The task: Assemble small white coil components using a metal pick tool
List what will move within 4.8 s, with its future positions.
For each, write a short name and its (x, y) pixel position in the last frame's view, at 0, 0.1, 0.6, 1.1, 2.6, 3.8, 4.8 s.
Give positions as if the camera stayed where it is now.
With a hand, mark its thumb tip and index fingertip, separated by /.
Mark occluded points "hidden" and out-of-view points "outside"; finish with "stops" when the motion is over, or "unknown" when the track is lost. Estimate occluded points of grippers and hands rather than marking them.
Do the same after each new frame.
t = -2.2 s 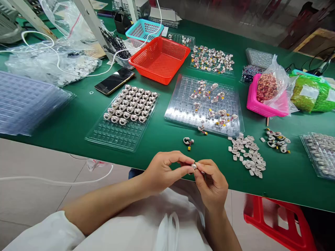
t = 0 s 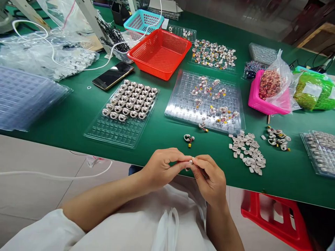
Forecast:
white curved earbud shell with wired parts: (191, 162) (190, 165) (188, 181) (191, 174) (192, 164) (191, 163) (189, 162)
left hand: (189, 163)/(195, 163) (190, 166)/(193, 165) (192, 186)/(188, 172) (197, 181)/(194, 168) (192, 165)/(198, 165) (190, 162)/(197, 160) (197, 166)/(195, 160)
right hand: (193, 167)/(190, 162) (193, 168)/(189, 165) (189, 181)/(184, 182) (193, 173)/(189, 173) (198, 164)/(194, 166) (197, 164)/(195, 165) (196, 168)/(191, 166)

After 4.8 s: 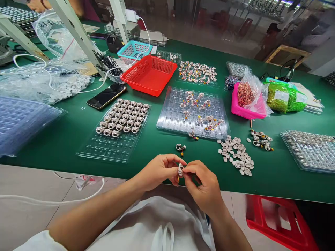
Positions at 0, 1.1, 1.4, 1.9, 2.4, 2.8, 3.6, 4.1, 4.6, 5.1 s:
white curved earbud shell with wired parts: (181, 170) (184, 168) (182, 167) (182, 167) (182, 166) (179, 169) (175, 165) (176, 162) (178, 164) (176, 165)
metal tweezers: hidden (188, 163) (187, 161) (185, 163) (187, 170) (195, 169) (209, 166) (210, 187) (206, 183) (205, 187)
left hand: (187, 172)/(186, 168) (177, 170)/(183, 171) (176, 169)/(182, 171) (177, 170)/(183, 169) (183, 173)/(182, 168) (181, 169)/(182, 171) (180, 165)/(179, 163) (180, 160)/(180, 158) (182, 163)/(180, 160) (182, 163)/(181, 161)
right hand: (187, 175)/(182, 174) (183, 169)/(182, 172) (182, 167)/(181, 171) (181, 168)/(179, 171) (185, 173)/(182, 173) (185, 179)/(176, 174) (204, 165)/(196, 159) (197, 183)/(198, 175) (193, 178)/(194, 171) (192, 181)/(191, 175)

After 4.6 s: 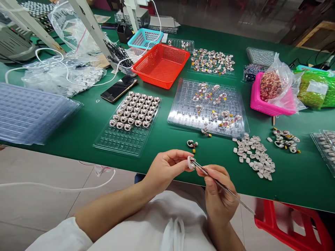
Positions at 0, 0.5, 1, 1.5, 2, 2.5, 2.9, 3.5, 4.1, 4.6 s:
white curved earbud shell with wired parts: (191, 162) (190, 164) (191, 166) (192, 167) (192, 169) (193, 170) (193, 170) (194, 169) (194, 166) (193, 162)
metal tweezers: (223, 187) (222, 190) (225, 187) (223, 178) (225, 182) (226, 183) (228, 182) (221, 171) (221, 168) (220, 164)
left hand: (196, 162)/(194, 158) (196, 163)/(194, 160) (194, 168)/(194, 162) (189, 165)/(194, 161) (195, 169)/(197, 165) (193, 169)/(197, 167) (193, 168)/(197, 166) (195, 167)/(198, 165) (198, 168)/(199, 165) (199, 163)/(197, 166)
right hand: (207, 179)/(209, 173) (206, 182)/(206, 177) (208, 182)/(207, 180) (211, 173)/(211, 169) (211, 180)/(212, 176) (213, 181)/(213, 177) (217, 180)/(217, 174) (217, 170)/(212, 168) (215, 167)/(211, 165) (214, 161)/(209, 160)

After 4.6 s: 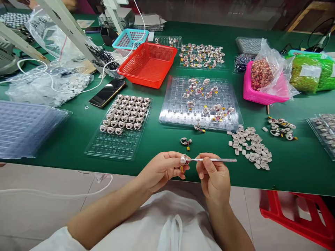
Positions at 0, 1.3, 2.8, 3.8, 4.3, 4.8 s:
white curved earbud shell with wired parts: (184, 160) (184, 163) (190, 172) (186, 166) stops
metal tweezers: (211, 160) (219, 171) (208, 164) (209, 160) (199, 158) (208, 167)
left hand: (190, 160)/(189, 164) (185, 163)/(187, 160) (191, 171)/(198, 169) (190, 163)/(192, 163) (185, 166)/(194, 164) (186, 165)/(194, 163)
right hand: (205, 157)/(201, 156) (208, 168)/(207, 164) (190, 169)/(197, 170) (198, 166)/(194, 168) (187, 171)/(189, 171) (192, 169)/(193, 173)

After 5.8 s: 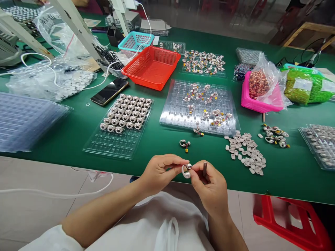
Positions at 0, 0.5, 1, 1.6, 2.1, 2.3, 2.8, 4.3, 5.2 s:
white curved earbud shell with wired parts: (186, 171) (187, 171) (184, 175) (190, 168) (185, 170) (181, 166) (181, 163) (182, 169) (183, 166)
metal tweezers: (205, 171) (205, 165) (198, 175) (205, 167) (202, 166) (211, 165) (226, 185) (226, 183) (226, 201)
left hand: (186, 168)/(190, 165) (189, 169)/(191, 166) (184, 177)/(187, 178) (189, 169)/(194, 167) (186, 170)/(190, 169) (184, 167)/(185, 167) (186, 163)/(184, 161) (187, 170)/(185, 168) (187, 167)/(186, 171)
right hand: (191, 170)/(190, 174) (188, 170)/(193, 170) (188, 177)/(184, 176) (191, 169)/(191, 166) (186, 168)/(188, 170) (201, 165)/(192, 166) (216, 185)/(215, 175) (209, 181)/(199, 180) (210, 195)/(210, 185)

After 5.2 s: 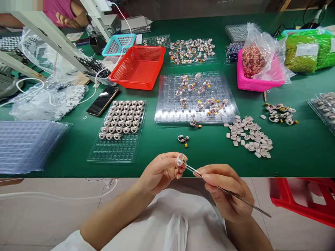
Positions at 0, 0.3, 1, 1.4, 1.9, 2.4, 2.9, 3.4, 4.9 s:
white curved earbud shell with wired parts: (181, 161) (180, 161) (181, 159) (181, 159) (183, 161) (185, 161) (193, 159) (187, 157) (183, 162)
metal tweezers: (226, 191) (221, 197) (218, 202) (218, 201) (221, 193) (220, 175) hidden hidden (214, 165)
small white plastic cover: hidden hidden hidden hidden hidden hidden (237, 143) (202, 166) (191, 166)
left hand: (184, 162)/(184, 166) (184, 163)/(185, 164) (185, 160)/(186, 159) (185, 160)/(187, 158) (187, 162)/(187, 160) (188, 163)/(187, 161) (196, 161)/(196, 162) (191, 158)/(190, 159) (186, 161)/(187, 161)
right hand: (210, 186)/(206, 177) (206, 187)/(202, 181) (205, 189)/(198, 183) (206, 188)/(200, 181) (207, 182)/(203, 176) (209, 173)/(205, 168) (239, 146)/(236, 144) (207, 169)/(202, 167) (195, 168)/(194, 163)

